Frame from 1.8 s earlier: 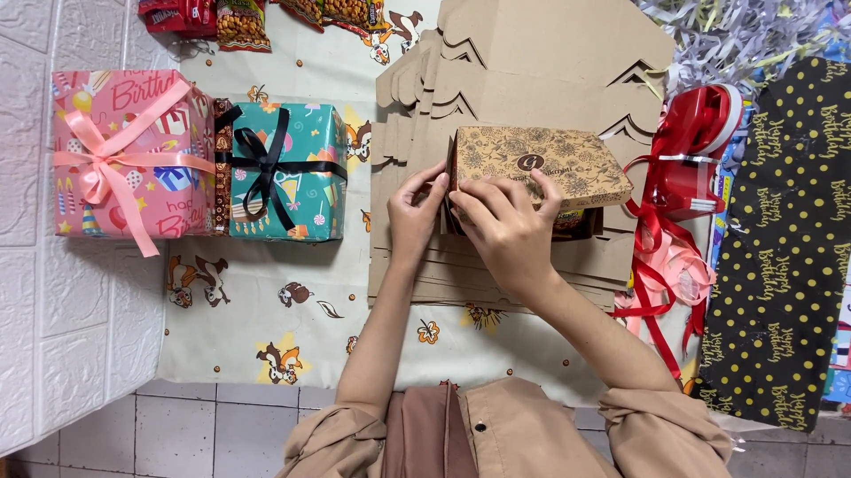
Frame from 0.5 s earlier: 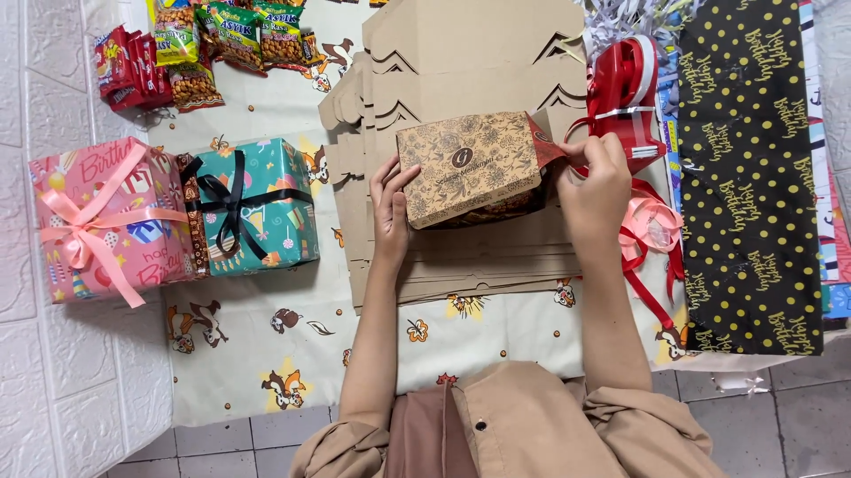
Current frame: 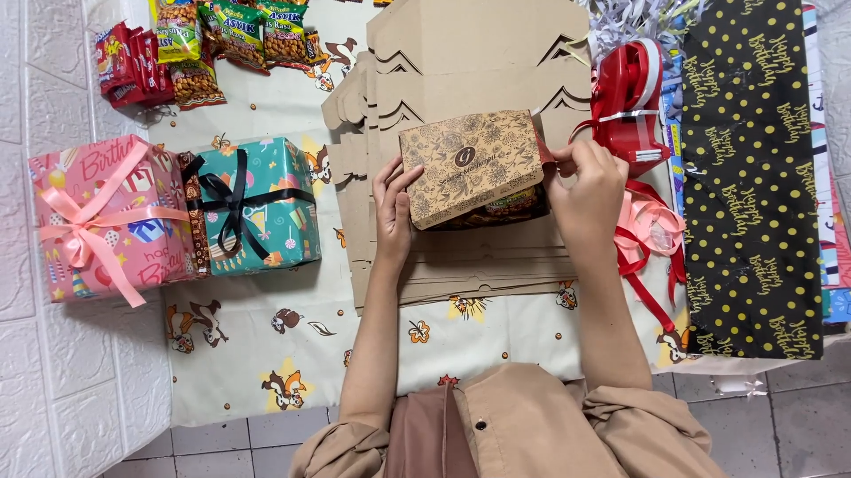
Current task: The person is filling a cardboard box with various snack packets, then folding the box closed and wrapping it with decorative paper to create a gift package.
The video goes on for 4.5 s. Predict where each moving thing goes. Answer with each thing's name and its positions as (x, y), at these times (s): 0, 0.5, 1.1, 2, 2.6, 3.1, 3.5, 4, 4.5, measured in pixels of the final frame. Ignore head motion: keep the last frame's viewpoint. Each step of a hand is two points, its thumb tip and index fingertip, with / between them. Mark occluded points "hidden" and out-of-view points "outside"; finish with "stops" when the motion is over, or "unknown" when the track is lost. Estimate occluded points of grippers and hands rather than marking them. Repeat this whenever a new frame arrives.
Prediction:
left hand: (406, 193)/(421, 165) (412, 194)/(426, 166) (417, 192)/(429, 167) (439, 199)/(428, 167) (438, 199)/(428, 164) (436, 199)/(427, 165) (436, 201)/(429, 167) (436, 199)/(428, 166) (462, 229)/(443, 187)
right hand: (548, 165)/(551, 163) (547, 159)/(554, 162) (551, 178)/(555, 175) (540, 168)/(539, 144) (562, 167)/(550, 139) (537, 179)/(538, 159) (543, 186)/(542, 180) (534, 202)/(538, 183) (531, 201)/(541, 199)

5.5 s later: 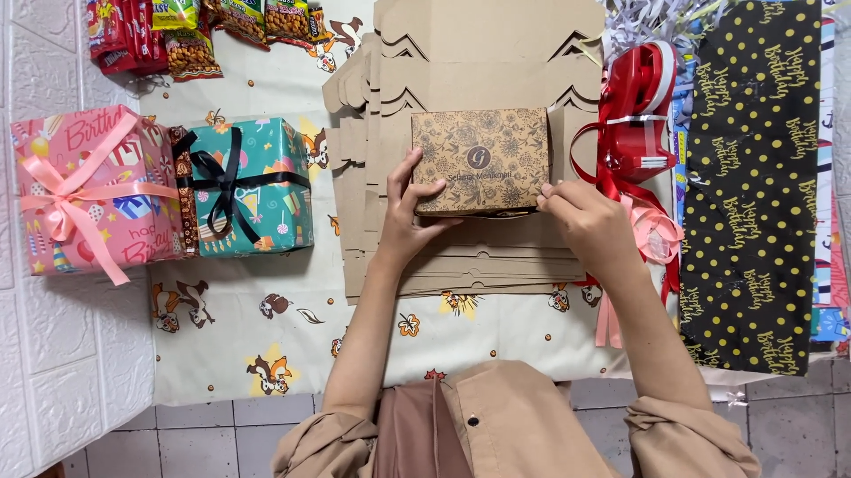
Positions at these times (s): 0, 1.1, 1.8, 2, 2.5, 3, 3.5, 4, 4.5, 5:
left hand: (464, 220)/(445, 182) (482, 214)/(476, 186) (479, 207)/(473, 185) (478, 206)/(472, 186) (478, 205)/(472, 182) (479, 203)/(473, 180) (489, 202)/(482, 174) stops
right hand: (547, 193)/(545, 205) (533, 195)/(541, 200) (514, 194)/(510, 174) (511, 204)/(511, 172) (496, 209)/(550, 143) (504, 199)/(536, 142) (542, 97)/(550, 75) (545, 122)/(543, 108) (572, 138)/(548, 111) (573, 133)/(541, 112)

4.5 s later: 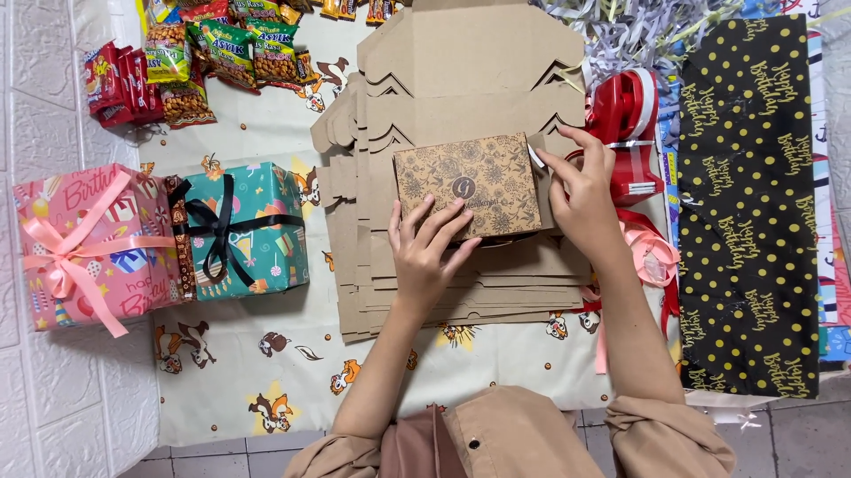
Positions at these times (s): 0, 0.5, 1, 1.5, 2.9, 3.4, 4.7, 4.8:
floral kraft cardboard box: (467, 189) (468, 189) (468, 189) (468, 190) (468, 204) stops
right hand: (560, 177)/(534, 152) (560, 173)/(526, 155) (563, 184)/(529, 162) (550, 168)/(536, 171) (499, 242)/(498, 218) (514, 236)/(497, 225) (506, 245)/(514, 227) (505, 246)/(513, 228)

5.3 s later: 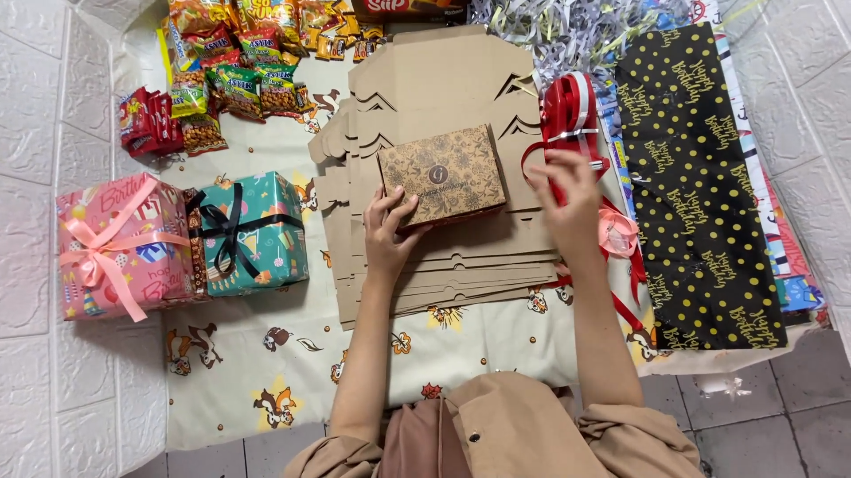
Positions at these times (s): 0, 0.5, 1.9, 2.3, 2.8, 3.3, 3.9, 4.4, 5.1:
left hand: (433, 225)/(416, 198) (434, 226)/(416, 198) (430, 228)/(414, 201) (424, 219)/(440, 190) (446, 216)/(442, 187) stops
right hand: (531, 178)/(529, 171) (588, 143)/(593, 149) (567, 198)/(573, 190) (492, 229)/(492, 213) (463, 221)/(466, 219) (445, 210)/(447, 207) (446, 213)/(467, 176) (489, 218)/(448, 217) (486, 212)/(444, 195)

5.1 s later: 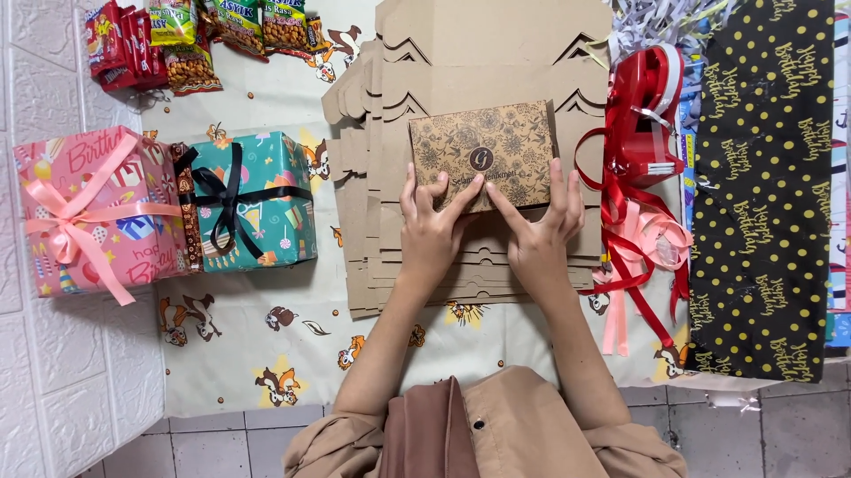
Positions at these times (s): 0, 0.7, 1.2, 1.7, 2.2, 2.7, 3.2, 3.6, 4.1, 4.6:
floral kraft cardboard box: (481, 158) (484, 155) (473, 154) (480, 149) (483, 151) (482, 156) (486, 139) stops
black and gold birthday wrapping paper: (763, 189) (763, 189) (763, 189) (763, 189) (763, 189) (763, 189) (763, 189) (763, 189) (763, 189) (735, 201)
left hand: (474, 211)/(480, 180) (479, 215)/(448, 170) (453, 205)/(404, 156) (461, 206)/(451, 176) (463, 208)/(449, 174) (455, 213)/(408, 175) (461, 216)/(415, 162) (435, 219)/(408, 169) (585, 292)/(615, 286) (705, 278)/(721, 244)
right hand: (528, 213)/(483, 190) (574, 196)/(590, 153) (522, 200)/(548, 161) (495, 202)/(522, 162) (492, 205)/(526, 165) (523, 216)/(599, 169) (538, 226)/(560, 188) (540, 225)/(564, 181) (796, 255)/outside (789, 250)/(815, 256)

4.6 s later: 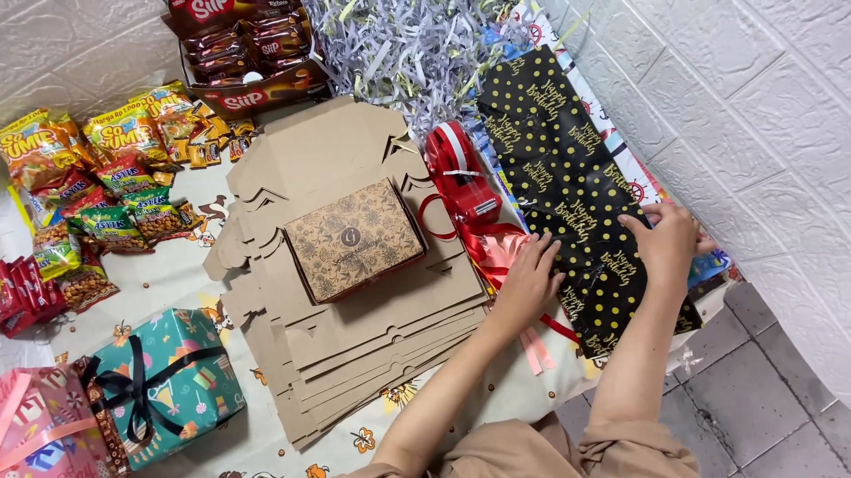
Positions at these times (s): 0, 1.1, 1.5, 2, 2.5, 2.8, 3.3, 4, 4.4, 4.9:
floral kraft cardboard box: (354, 240) (354, 240) (354, 240) (354, 240) (258, 273) (117, 370) (105, 389) stops
black and gold birthday wrapping paper: (574, 197) (633, 160) (461, 179) (463, 187) (463, 187) (463, 187) (463, 187) (446, 203) (342, 222) (346, 239)
left hand: (562, 274)/(555, 242) (449, 296)/(459, 285) (293, 311)/(290, 295) (283, 308)/(263, 287) (167, 374)/(139, 346) outside (92, 472)/outside (355, 318)/(365, 308) (240, 355)/(251, 330) (242, 380)/(225, 370)
right hand: (620, 219)/(641, 215) (691, 219)/(715, 204) (509, 209)/(518, 194) (404, 269)/(386, 246) (290, 326)/(291, 275) (167, 398)/(142, 351) (153, 370)/(129, 322) (461, 268)/(460, 239) (371, 280)/(375, 250) (333, 391)/(319, 341)

